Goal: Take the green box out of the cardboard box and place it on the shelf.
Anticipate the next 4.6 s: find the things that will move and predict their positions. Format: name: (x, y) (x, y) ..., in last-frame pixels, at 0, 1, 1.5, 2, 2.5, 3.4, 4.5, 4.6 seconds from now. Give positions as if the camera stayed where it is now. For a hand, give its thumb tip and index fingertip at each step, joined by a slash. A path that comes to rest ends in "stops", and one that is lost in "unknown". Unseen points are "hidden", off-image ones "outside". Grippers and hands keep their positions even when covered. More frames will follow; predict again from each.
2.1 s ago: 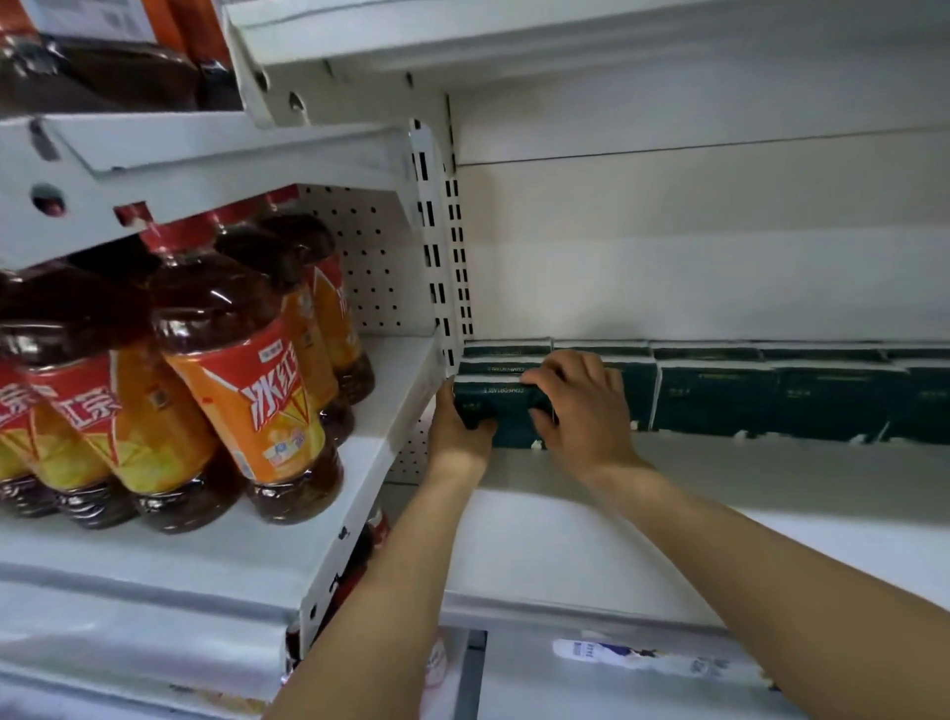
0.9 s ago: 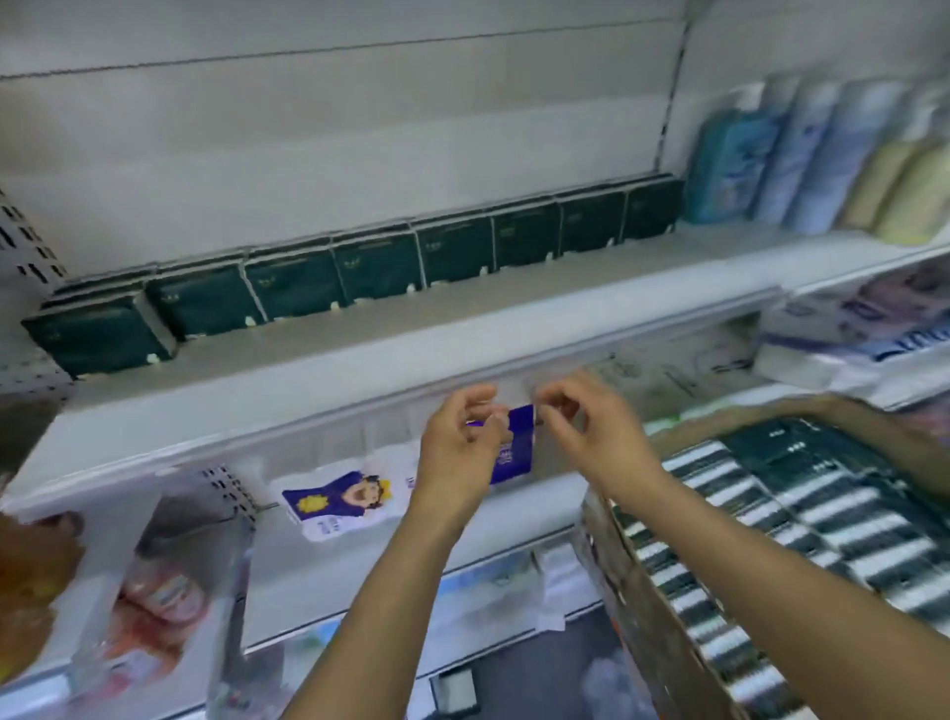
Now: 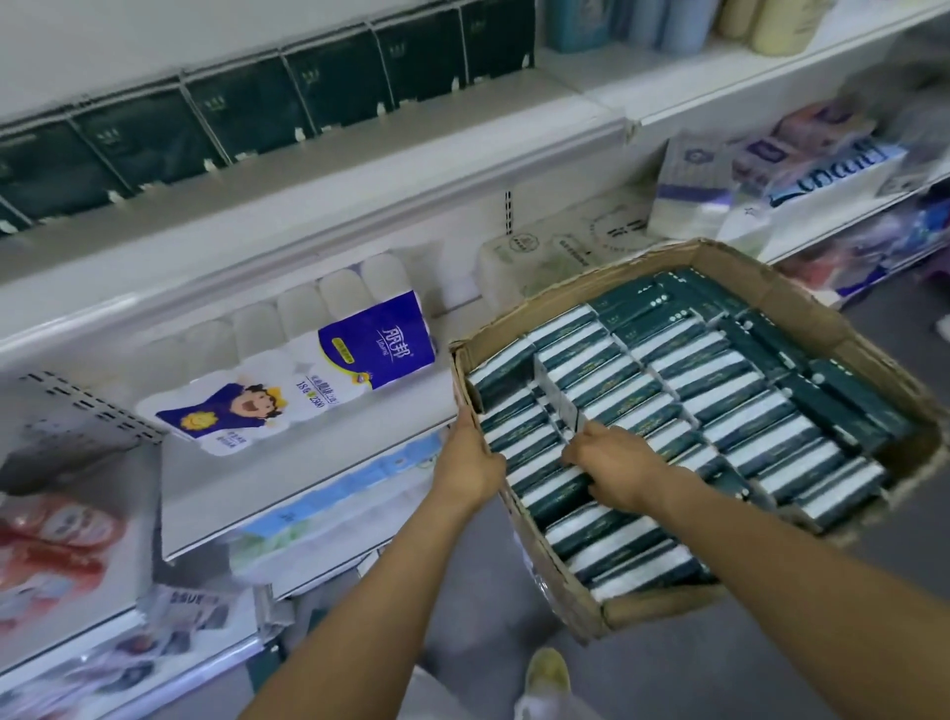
dark green tissue pack: hidden (361, 302) (0, 268) outside outside outside stops
dark green tissue pack: hidden hidden hidden hidden hidden hidden (574, 517) (566, 499)
left hand: (499, 450)/(486, 405) (266, 339)/(259, 316) outside outside outside outside (508, 461)/(481, 400) (507, 461)/(487, 402)
right hand: (597, 476)/(561, 459) (381, 278)/(379, 257) outside outside outside (141, 232)/(115, 215) (613, 520)/(573, 488) (602, 502)/(572, 478)

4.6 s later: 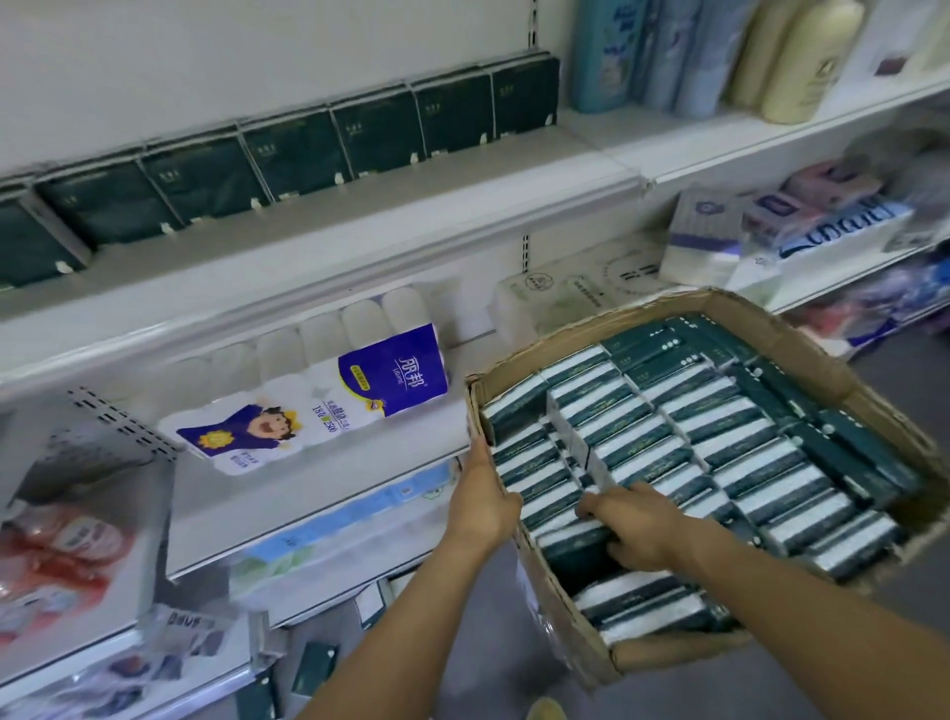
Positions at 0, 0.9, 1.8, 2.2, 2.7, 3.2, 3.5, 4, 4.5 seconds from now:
dark green tissue pack: (576, 537) (295, 222) (112, 222) stops
dark green tissue pack: hidden hidden hidden hidden hidden hidden (612, 590) (584, 483) (433, 298)
left hand: (519, 496)/(502, 436) (173, 279)/(150, 234) (1, 236)/outside (17, 222)/outside (343, 323)/(342, 294) (538, 489)/(500, 441) (536, 508)/(509, 447) (517, 480)/(487, 436) (327, 320)/(324, 292)
right hand: (613, 543)/(583, 516) (323, 220)/(319, 182) (118, 203)/(104, 172) (127, 211)/(111, 169) (405, 307)/(387, 295) (602, 528)/(584, 511) (654, 599)/(625, 572) (607, 456)/(593, 446) (460, 268)/(451, 253)

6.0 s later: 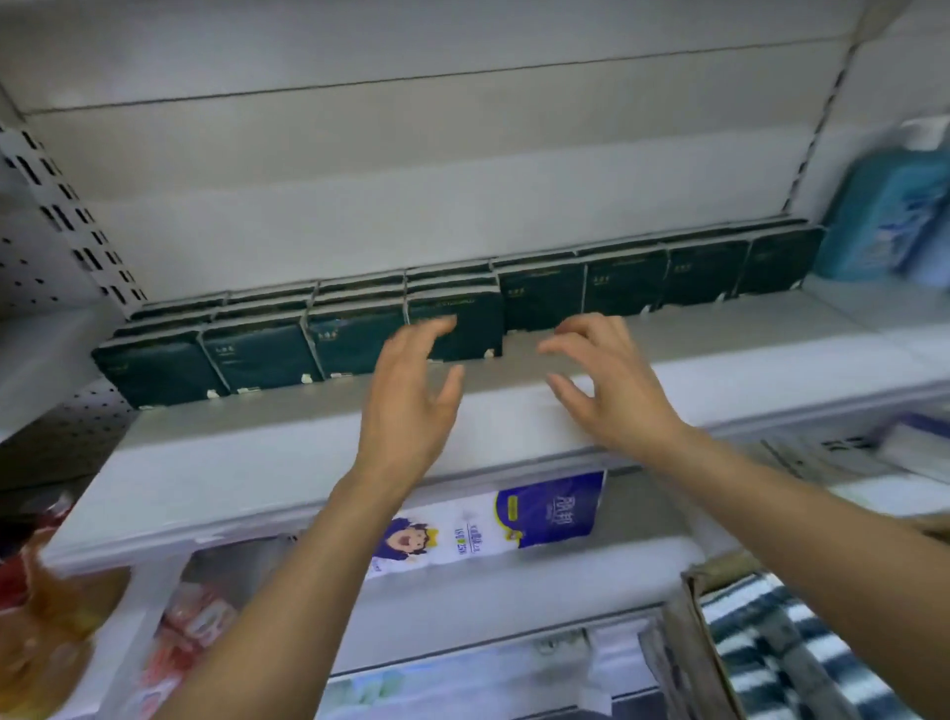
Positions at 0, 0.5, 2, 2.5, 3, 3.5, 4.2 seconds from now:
dark green tissue pack: hidden hidden outside (671, 358) (554, 320) stops
left hand: (457, 368)/(455, 319) (778, 698)/(730, 630) outside/(751, 651) (529, 399)/(526, 359) (465, 320)/(456, 269) (493, 311)/(484, 261) (777, 691)/(716, 622)
right hand: (552, 376)/(544, 350) (849, 628)/(832, 619) outside/(929, 714) (711, 343)/(712, 330) (575, 318)/(575, 287) (573, 319)/(577, 266) (825, 610)/(797, 588)

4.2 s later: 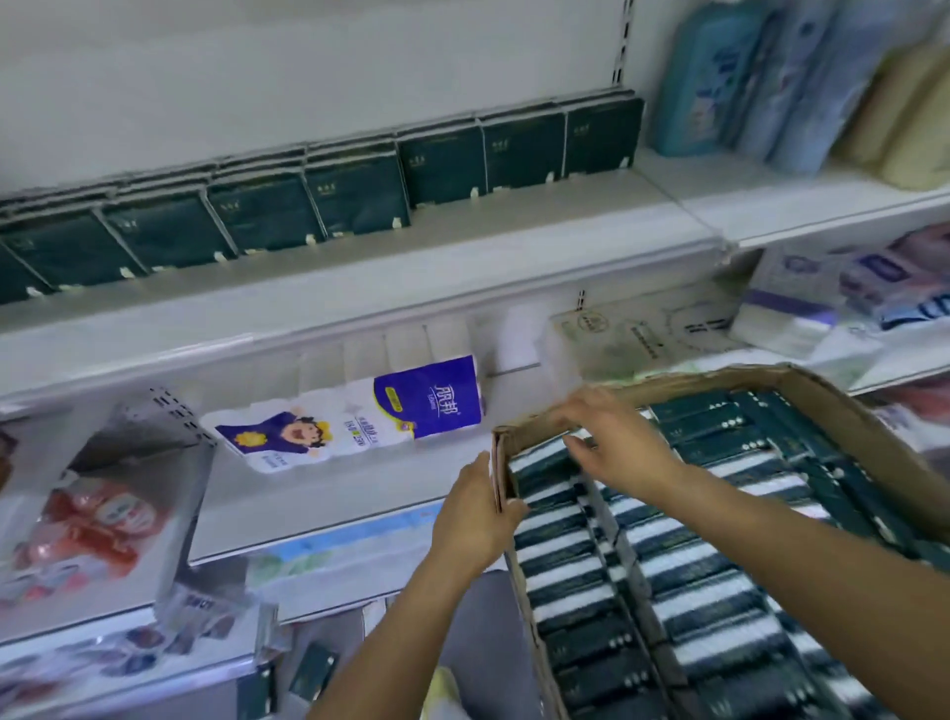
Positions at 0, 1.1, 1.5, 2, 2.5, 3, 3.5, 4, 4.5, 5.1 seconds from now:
dark green tissue pack: (546, 463) (568, 417) (495, 234) (458, 188) (443, 181) stops
dark green tissue pack: hidden hidden hidden hidden hidden hidden (628, 456) (623, 460) (593, 417) (606, 341)
left hand: (521, 499)/(495, 458) (531, 494)/(521, 456) (398, 294)/(398, 263) (354, 197)/(343, 140) (356, 190)/(348, 140) (449, 266)/(455, 225) (535, 493)/(487, 434) (521, 527)/(493, 452) (530, 511)/(492, 452) (510, 365)/(515, 349)
right hand: (573, 437)/(555, 423) (575, 406)/(570, 394) (503, 227)/(505, 193) (459, 182)/(456, 153) (444, 168)/(441, 137) (517, 228)/(513, 213) (631, 434)/(636, 449) (642, 464)/(632, 443) (615, 412)/(607, 408) (634, 329)/(624, 318)

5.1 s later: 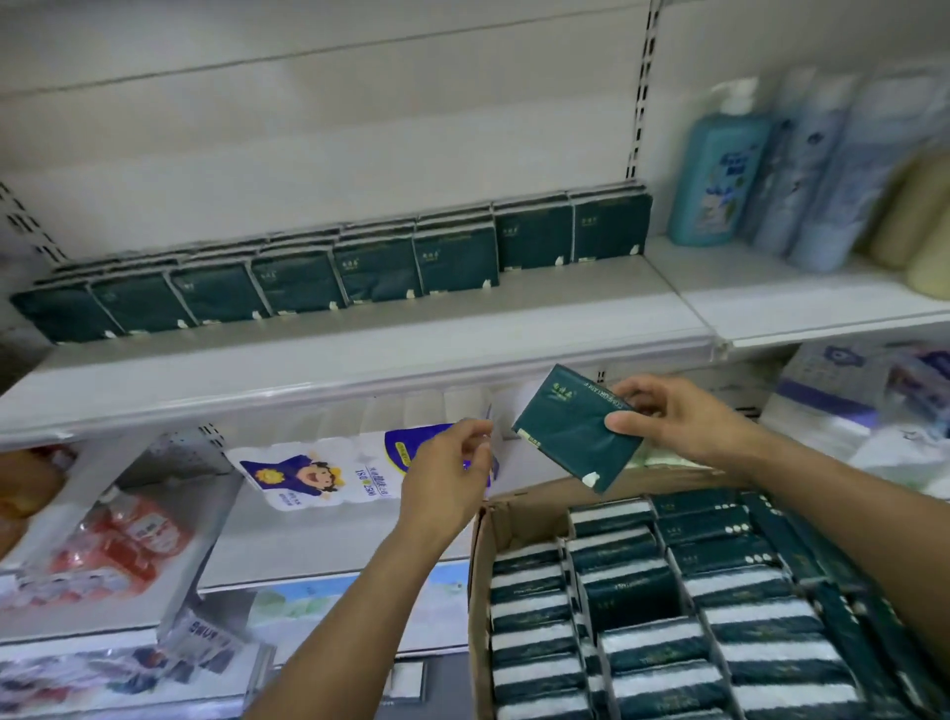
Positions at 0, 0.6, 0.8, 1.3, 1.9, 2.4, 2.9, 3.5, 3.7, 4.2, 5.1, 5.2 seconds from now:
dark green tissue pack: (580, 428) (554, 247) (544, 243) (533, 246) stops
dark green tissue pack: hidden hidden hidden hidden (607, 555) (621, 588) (603, 576) (620, 400) (640, 279) (626, 233) (618, 234) (618, 234)
left hand: (484, 440)/(492, 424) (441, 268)/(448, 240) (451, 248)/(451, 214) (452, 241)/(457, 219) (500, 350)/(507, 328) (494, 613)/(496, 551) (489, 611)/(495, 553) (508, 450)/(520, 416) (525, 334)/(538, 313) (537, 258)/(540, 232) (542, 299)/(554, 279) (549, 355)/(559, 336)
right hand: (606, 419)/(599, 406) (573, 245)/(577, 221) (558, 234)/(560, 215) (546, 226)/(548, 212) (567, 316)/(561, 303) (637, 571)/(622, 557) (616, 557)/(616, 549) (646, 389)/(636, 370) (667, 276)/(670, 252) (641, 227)/(638, 207) (636, 269)/(630, 244) (625, 318)/(618, 298)

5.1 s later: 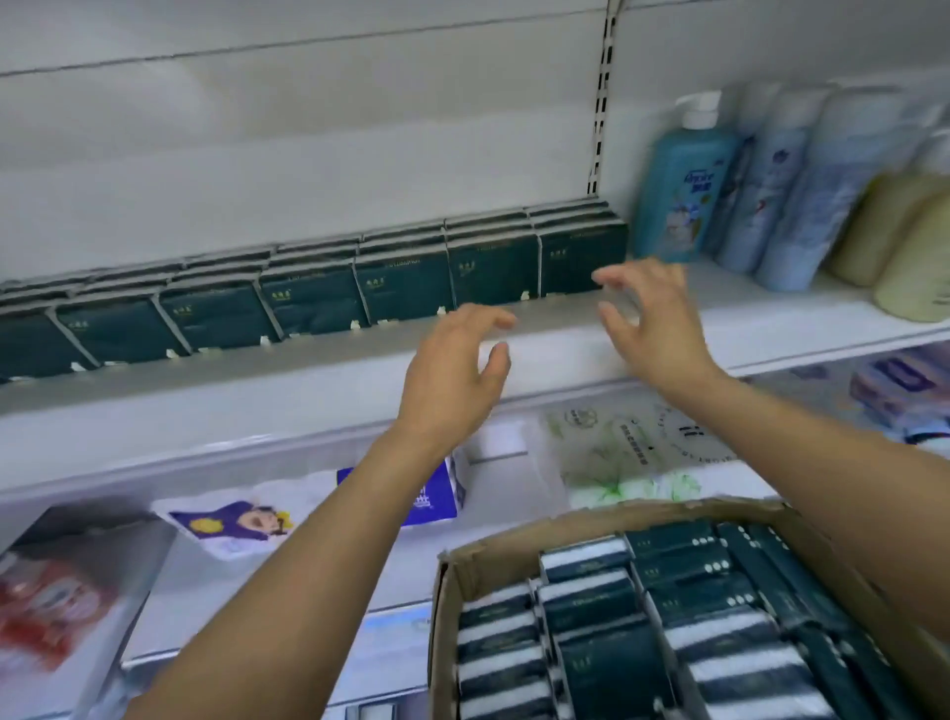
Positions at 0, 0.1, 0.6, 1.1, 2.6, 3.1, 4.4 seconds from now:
dark green tissue pack: (616, 671) (616, 671) (616, 671) (610, 702) outside outside outside
left hand: (502, 343)/(515, 319) (512, 409)/(523, 386) (474, 716)/(472, 646) outside/(467, 662) outside outside outside
right hand: (605, 303)/(597, 276) (595, 361)/(586, 338) (631, 679)/(609, 639) (635, 698)/(609, 653) outside outside outside

